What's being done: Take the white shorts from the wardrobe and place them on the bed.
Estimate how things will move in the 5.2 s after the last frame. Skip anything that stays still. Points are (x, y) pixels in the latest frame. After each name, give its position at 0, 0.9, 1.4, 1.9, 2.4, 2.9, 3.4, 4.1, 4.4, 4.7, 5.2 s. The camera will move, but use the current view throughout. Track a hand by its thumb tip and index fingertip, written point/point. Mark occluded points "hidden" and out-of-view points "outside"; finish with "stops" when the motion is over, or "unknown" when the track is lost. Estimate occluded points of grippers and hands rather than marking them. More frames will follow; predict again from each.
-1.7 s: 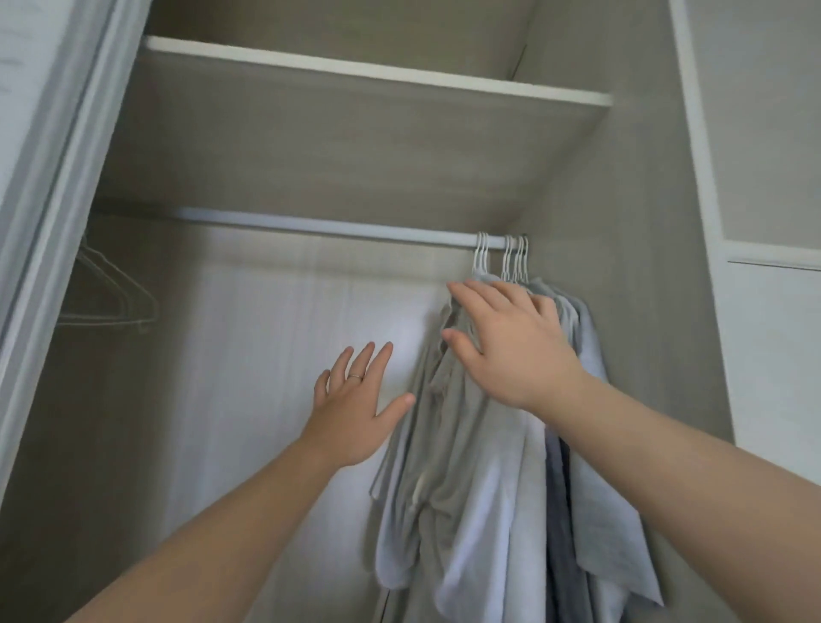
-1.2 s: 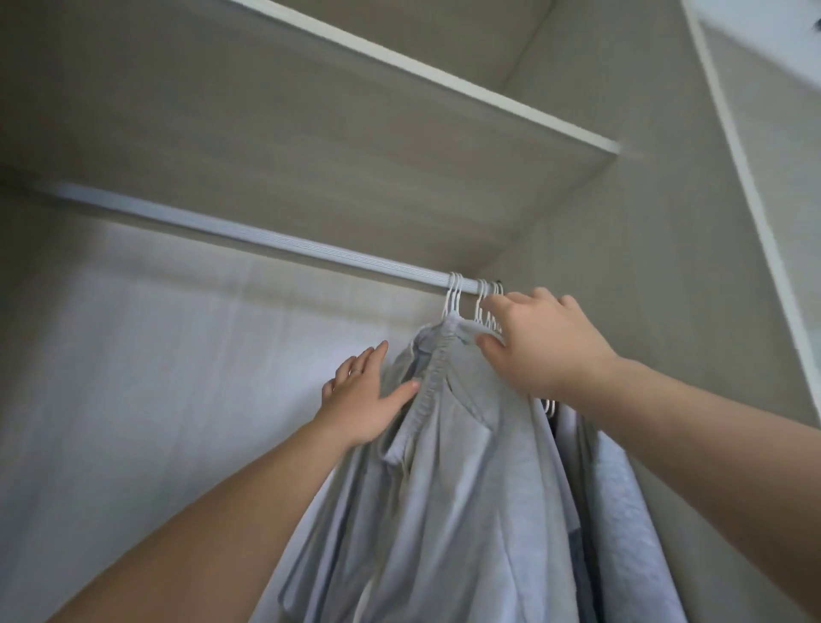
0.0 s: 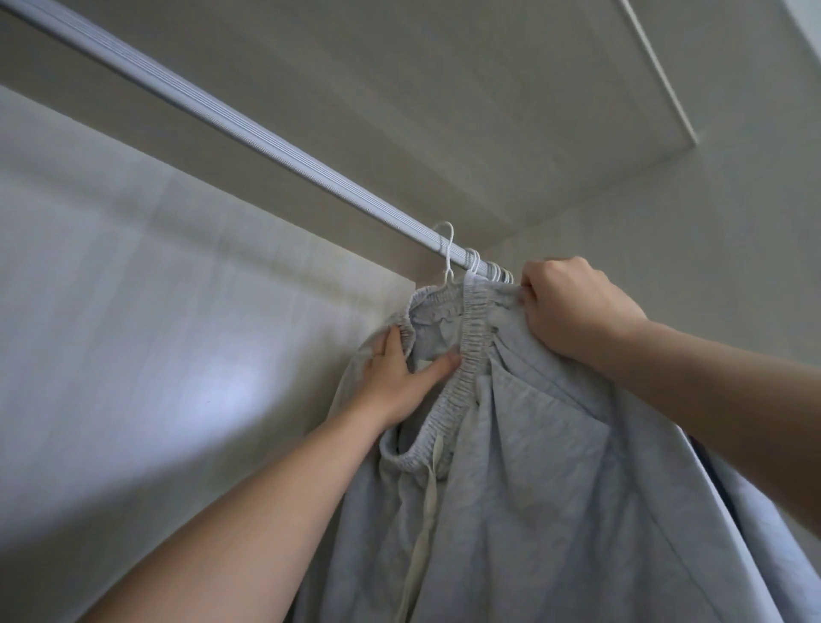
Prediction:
white drawstring shorts on hanger: (494, 469) outside hidden hidden hidden hidden hidden hidden hidden hidden hidden
left hand: (460, 356)/(402, 320) (733, 253)/(683, 238) unknown
right hand: (536, 287)/(536, 293) outside unknown

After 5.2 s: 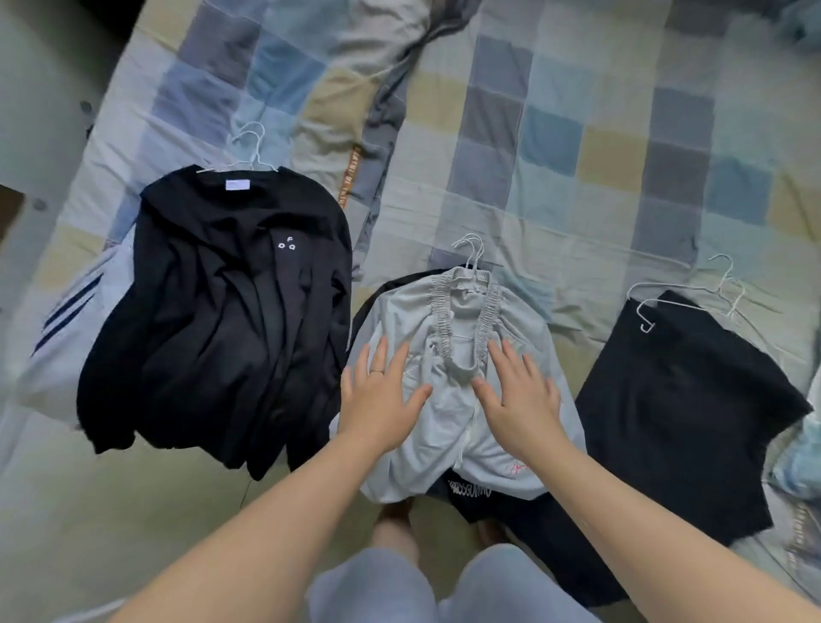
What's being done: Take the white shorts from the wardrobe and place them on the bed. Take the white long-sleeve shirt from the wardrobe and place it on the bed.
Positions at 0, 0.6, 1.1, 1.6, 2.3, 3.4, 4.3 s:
left hand: (427, 379)/(403, 338) (367, 595)/(296, 547) outside unknown
right hand: (478, 374)/(493, 337) (425, 563)/(406, 482) outside unknown

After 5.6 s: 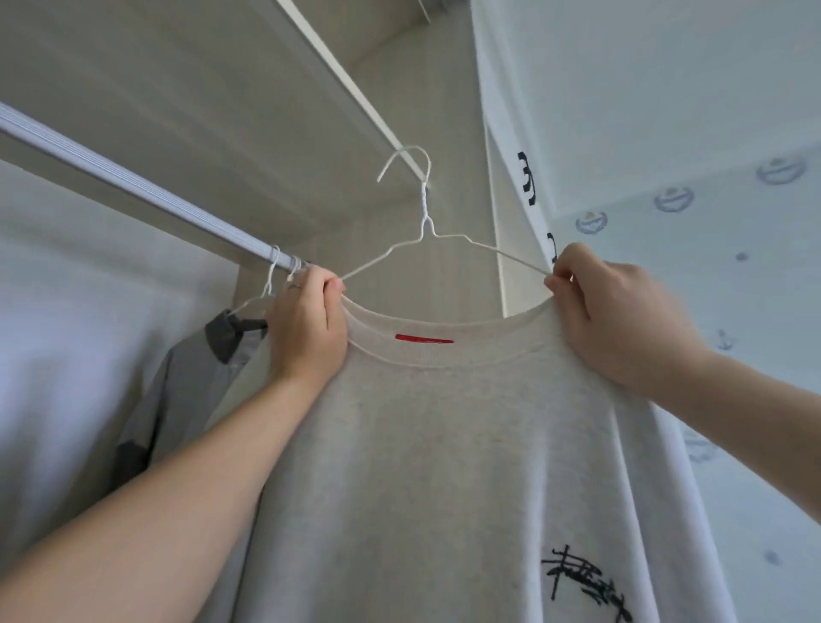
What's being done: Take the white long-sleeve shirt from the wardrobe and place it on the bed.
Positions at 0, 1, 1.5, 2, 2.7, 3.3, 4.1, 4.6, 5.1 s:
white long-sleeve shirt on hanger: (462, 495) outside outside outside hidden hidden hidden hidden hidden
left hand: (326, 280)/(336, 293) outside outside outside outside outside unknown
right hand: (554, 279)/(568, 286) outside outside outside unknown

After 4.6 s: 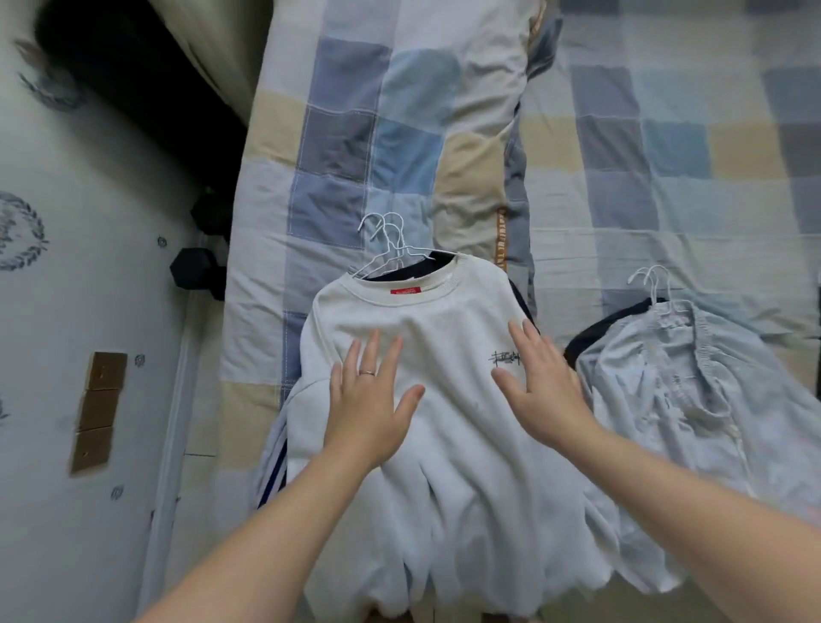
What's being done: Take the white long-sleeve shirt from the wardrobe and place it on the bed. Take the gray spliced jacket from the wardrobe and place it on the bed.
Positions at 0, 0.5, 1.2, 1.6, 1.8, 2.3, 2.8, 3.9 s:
left hand: (414, 379)/(393, 332) (437, 543)/(418, 445) outside outside unknown
right hand: (496, 366)/(513, 319) (563, 571)/(619, 497) outside unknown

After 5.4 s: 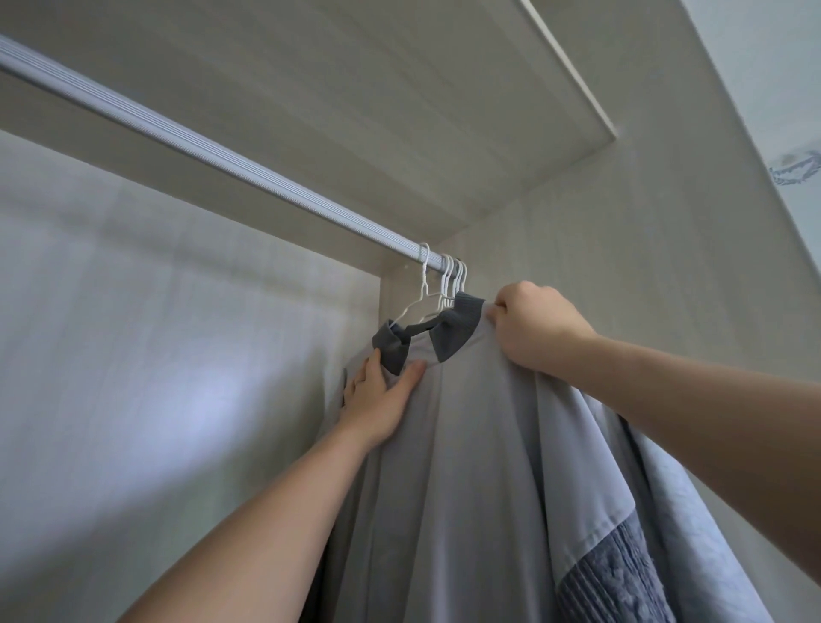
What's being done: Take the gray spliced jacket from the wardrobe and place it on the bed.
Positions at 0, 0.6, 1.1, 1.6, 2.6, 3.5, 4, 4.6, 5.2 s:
gray spliced jacket on hanger: (468, 475) (473, 451) (589, 460) outside hidden hidden hidden hidden hidden
left hand: (420, 361)/(385, 344) (433, 319)/(387, 298) (500, 291)/(432, 254) outside unknown
right hand: (489, 304)/(501, 320) (500, 259)/(506, 274) (685, 222)/(690, 251) unknown

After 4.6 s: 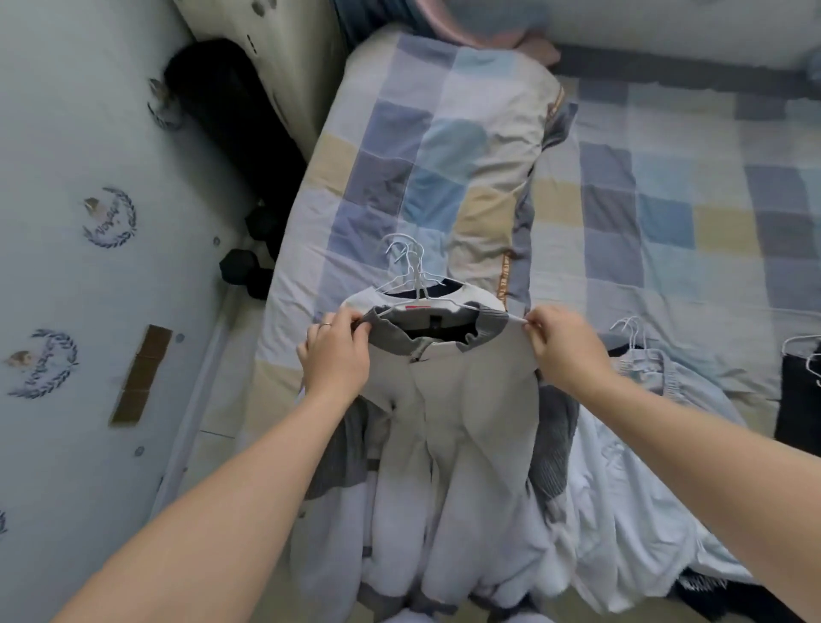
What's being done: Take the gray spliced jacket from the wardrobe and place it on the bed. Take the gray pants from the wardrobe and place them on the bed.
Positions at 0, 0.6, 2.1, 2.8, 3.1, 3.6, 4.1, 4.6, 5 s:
gray spliced jacket on hanger: (430, 462) (426, 401) outside hidden hidden hidden hidden hidden hidden
left hand: (359, 323)/(358, 323) (380, 304)/(370, 293) outside unknown
right hand: (530, 324)/(528, 329) (475, 315)/(485, 294) outside unknown

